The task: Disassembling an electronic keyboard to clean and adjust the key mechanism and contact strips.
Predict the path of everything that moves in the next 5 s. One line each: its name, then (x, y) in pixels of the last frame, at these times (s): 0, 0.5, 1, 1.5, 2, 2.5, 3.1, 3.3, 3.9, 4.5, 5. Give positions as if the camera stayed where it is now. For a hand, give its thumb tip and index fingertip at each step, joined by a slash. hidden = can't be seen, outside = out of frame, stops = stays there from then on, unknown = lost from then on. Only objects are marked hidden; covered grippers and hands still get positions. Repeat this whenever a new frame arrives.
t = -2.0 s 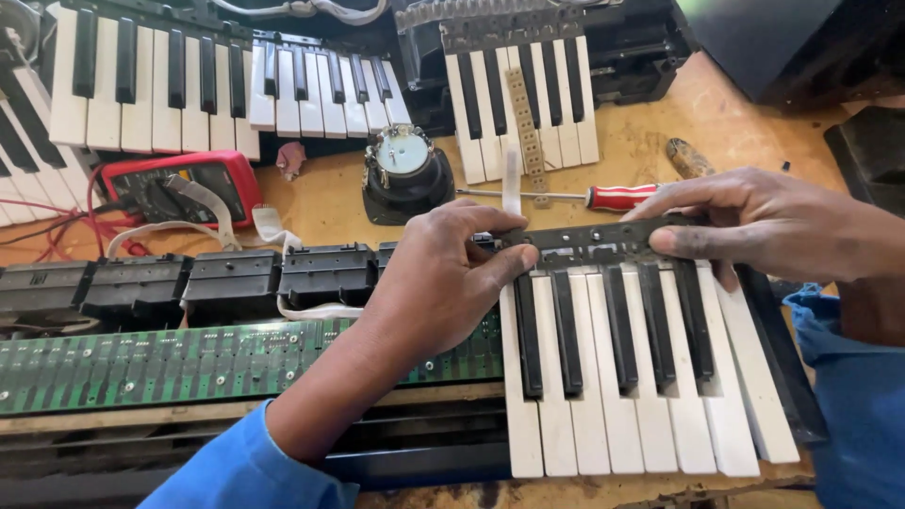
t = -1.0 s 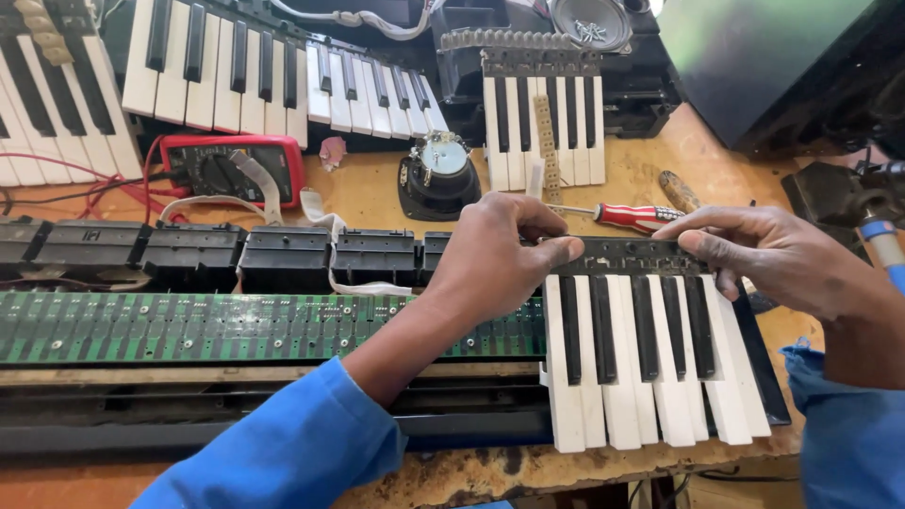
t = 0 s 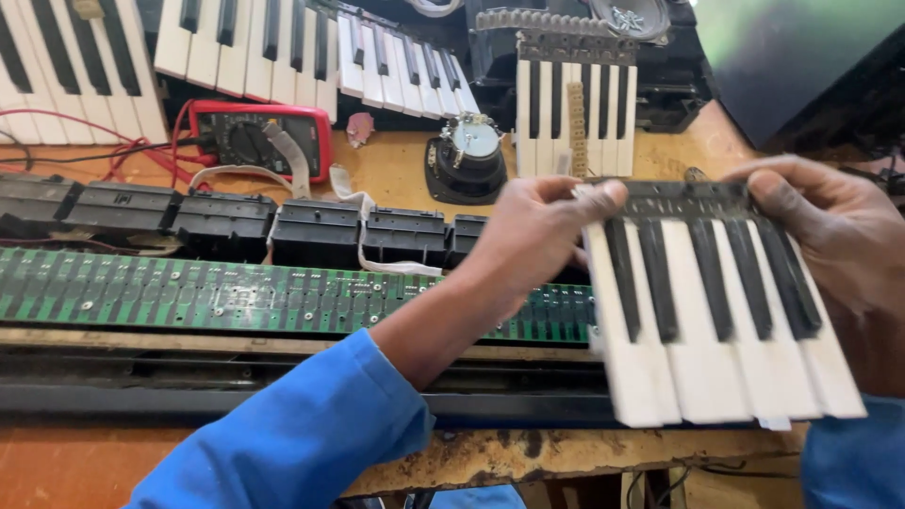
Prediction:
one-octave block of black and white keys: (710, 300) (642, 248) (577, 163) (437, 62) (412, 52) (425, 70) (432, 78) (430, 86) (445, 102) (465, 119) (370, 273)
single white key: (769, 362) (769, 362) (755, 346) (719, 212) (695, 181) (664, 205) (631, 229) stops
whitish rubber contact strip: (577, 131) (577, 131) (577, 131) (577, 131) (577, 131) (578, 137) (628, 80) (585, 273) (605, 320) (618, 332) (618, 332)
left hand: (621, 197)/(619, 208) (576, 128)/(601, 142) (478, 49)/(515, 75) outside outside outside/(323, 5) outside/(332, 7) outside/(322, 4) outside/(336, 13) outside/(359, 11) (312, 143)/(331, 158)
right hand: (746, 180)/(722, 188) (751, 129)/(719, 132) (721, 325)/(757, 333) (680, 191)/(705, 180) (664, 165)/(690, 162) (578, 186)/(586, 165) (627, 117)/(635, 98) (635, 250)/(631, 238) (665, 364)/(648, 335) (704, 339)/(705, 308) (744, 238)/(749, 235)

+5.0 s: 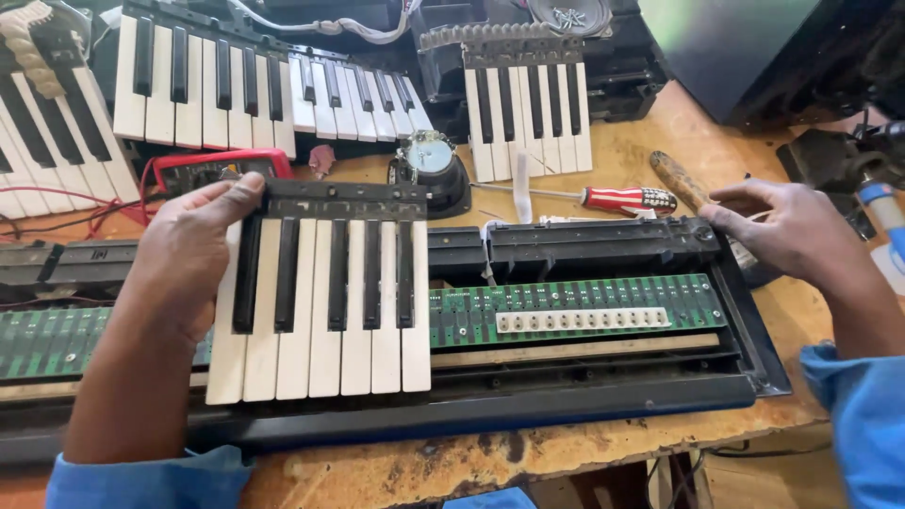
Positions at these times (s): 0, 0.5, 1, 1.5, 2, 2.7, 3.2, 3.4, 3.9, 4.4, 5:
whitish rubber contact strip: (581, 320) (581, 320) (581, 320) (581, 313) (580, 307) (576, 339) (588, 325) (585, 318) (586, 316) (615, 297) (603, 287)
wooden-handled paintbrush: (707, 209) (718, 221) (823, 140) (612, 313) (761, 249) (866, 213) (760, 247) (756, 199) stops
left hand: (255, 175)/(278, 187) (290, 223)/(244, 217) (484, 342)/(520, 300) (485, 325)/(508, 333) (490, 328)/(514, 333) (483, 338)/(509, 329) (532, 310)/(519, 332) (533, 287)/(517, 311) (501, 304)/(531, 294) (544, 296)/(552, 275) (557, 286)/(559, 273)
right hand: (702, 210)/(712, 206) (685, 200)/(704, 202) (797, 147)/(860, 144) (586, 295)/(577, 311) (721, 238)/(697, 261) (844, 192)/outside (747, 227)/(766, 214) (672, 355)/(671, 313) (657, 338)/(655, 334) (711, 267)/(688, 262) (686, 279)/(663, 283)

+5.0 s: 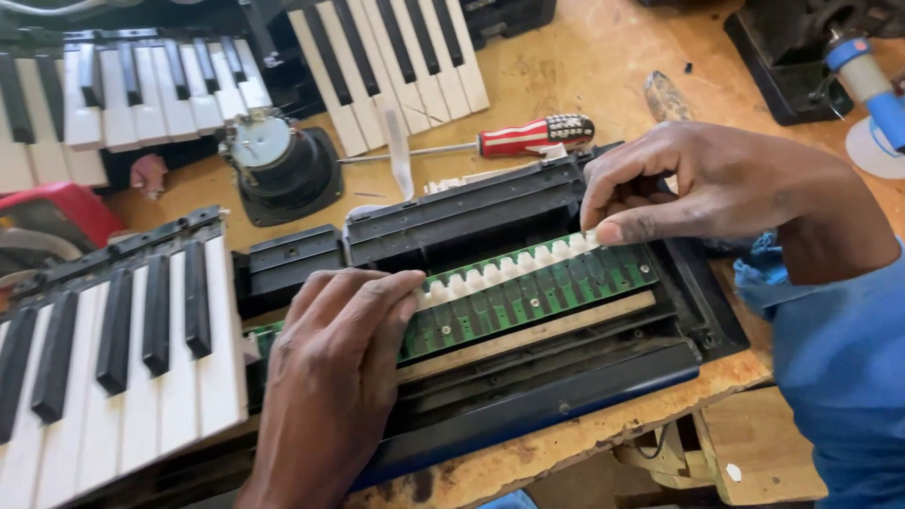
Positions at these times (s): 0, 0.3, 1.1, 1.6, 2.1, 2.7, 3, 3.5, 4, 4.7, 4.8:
whitish rubber contact strip: (506, 269) (514, 273) (527, 277) (536, 273) (540, 269) (543, 267) (543, 266) (543, 264) stops
left hand: (411, 302)/(422, 278) (420, 301)/(427, 277) (442, 307)/(443, 286) (451, 307)/(448, 286) (453, 299)/(449, 279) (458, 298)/(450, 277) (455, 296)/(451, 276) (454, 295)/(451, 274) stops
right hand: (603, 239)/(584, 245) (611, 247)/(586, 250) (627, 251)/(601, 254) (637, 247)/(609, 250) (645, 245)/(618, 250) (656, 236)/(617, 235) (660, 239)/(621, 237) (657, 239)/(619, 235) (654, 236)/(622, 234) stops

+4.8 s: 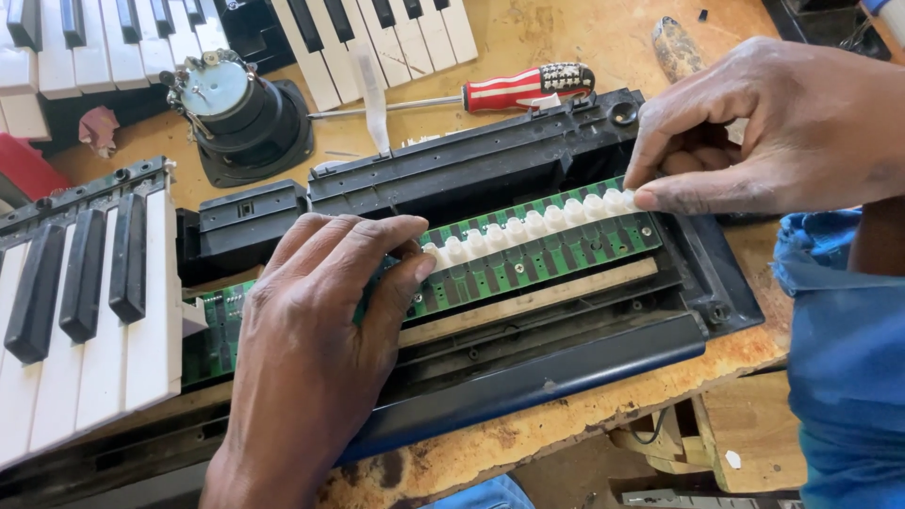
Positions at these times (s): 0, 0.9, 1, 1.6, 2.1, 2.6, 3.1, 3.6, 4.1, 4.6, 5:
whitish rubber contact strip: (532, 226) (523, 243) (514, 246) (500, 251) (531, 228) (540, 226) (540, 225) (534, 223) (530, 217) (529, 219) (524, 230)
left hand: (429, 258)/(422, 233) (441, 276)/(441, 260) (440, 275)/(445, 259) (426, 289)/(420, 247) (428, 271)/(433, 246) (430, 261)/(432, 247) (433, 263)/(436, 252) (429, 262)/(426, 248) (426, 261)/(427, 246) (431, 264)/(427, 244) (419, 255)/(420, 228)
right hand: (655, 201)/(628, 204) (617, 221)/(595, 200) (598, 232)/(579, 220) (574, 221)/(547, 202) (637, 239)/(577, 209) (652, 202)/(608, 185) (656, 211)/(619, 200) (656, 201)/(619, 192) (639, 215)/(625, 208) (647, 220)/(623, 215) (631, 215)/(630, 207)

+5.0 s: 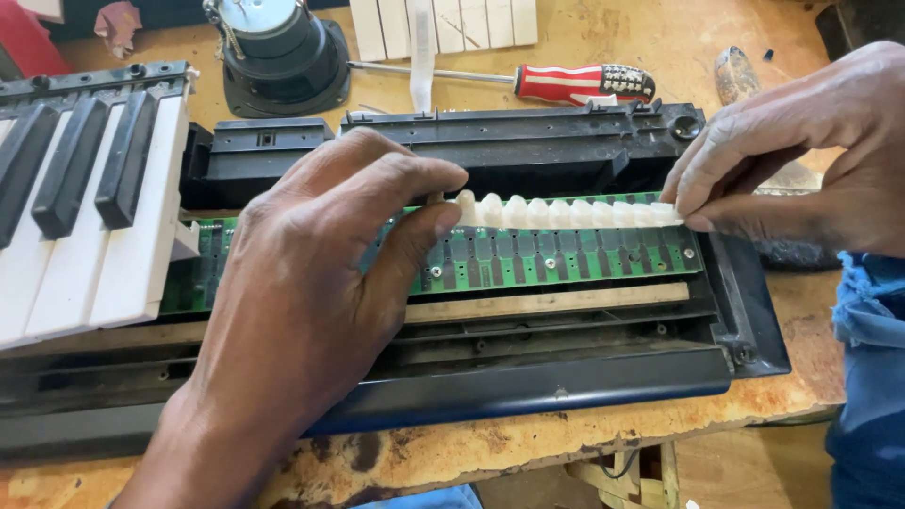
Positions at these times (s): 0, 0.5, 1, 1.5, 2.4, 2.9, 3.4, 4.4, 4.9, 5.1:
whitish rubber contact strip: (568, 213) (625, 164) (613, 167) (606, 162) (596, 167) (596, 165) (588, 169) (594, 201) (589, 192) (578, 209)
left hand: (460, 210)/(464, 184) (503, 119)/(499, 106) (525, 77)/(512, 70) (516, 71)/(496, 70) (519, 67)/(475, 77) (516, 59)/(469, 69) (512, 70)/(457, 91) (484, 138)/(431, 193) (487, 94)/(440, 174) (584, 258)/(540, 217)
right hand: (676, 225)/(676, 217) (689, 236)/(684, 224) (693, 225)/(684, 226) (695, 230)/(671, 223) (698, 231)/(675, 214) (706, 228)/(687, 204) (710, 240)/(682, 221) (689, 212)/(657, 197) (701, 216)/(673, 187) (689, 207)/(668, 190)

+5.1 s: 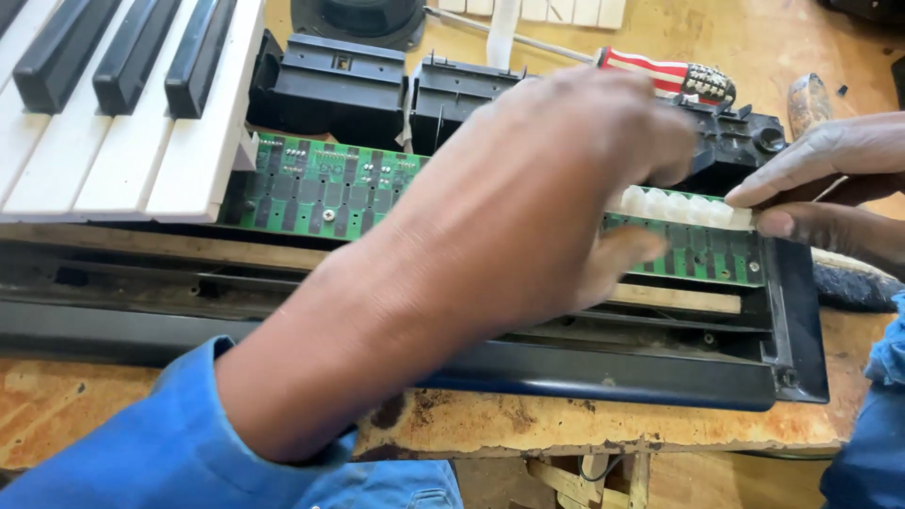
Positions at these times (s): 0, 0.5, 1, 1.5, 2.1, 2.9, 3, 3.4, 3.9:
whitish rubber contact strip: (653, 205) (683, 204) (716, 207) (712, 200) (690, 193) (661, 209) (662, 207) (674, 214) (717, 176)
left hand: (679, 251)/(652, 198) (632, 180)/(627, 209) (665, 155)/(709, 175) (676, 149)/(710, 161) (614, 147)/(655, 151) (607, 220)/(605, 198) (610, 221)/(607, 195) (658, 219)/(599, 208) (739, 206)/(717, 217)
right hand: (756, 225)/(733, 206) (751, 222)/(724, 212) (745, 223)/(733, 206) (746, 221)/(734, 202) (746, 227)/(736, 190) (752, 208)/(737, 181) (752, 206)/(735, 178) (756, 207)/(744, 168) (792, 143)/(833, 1)

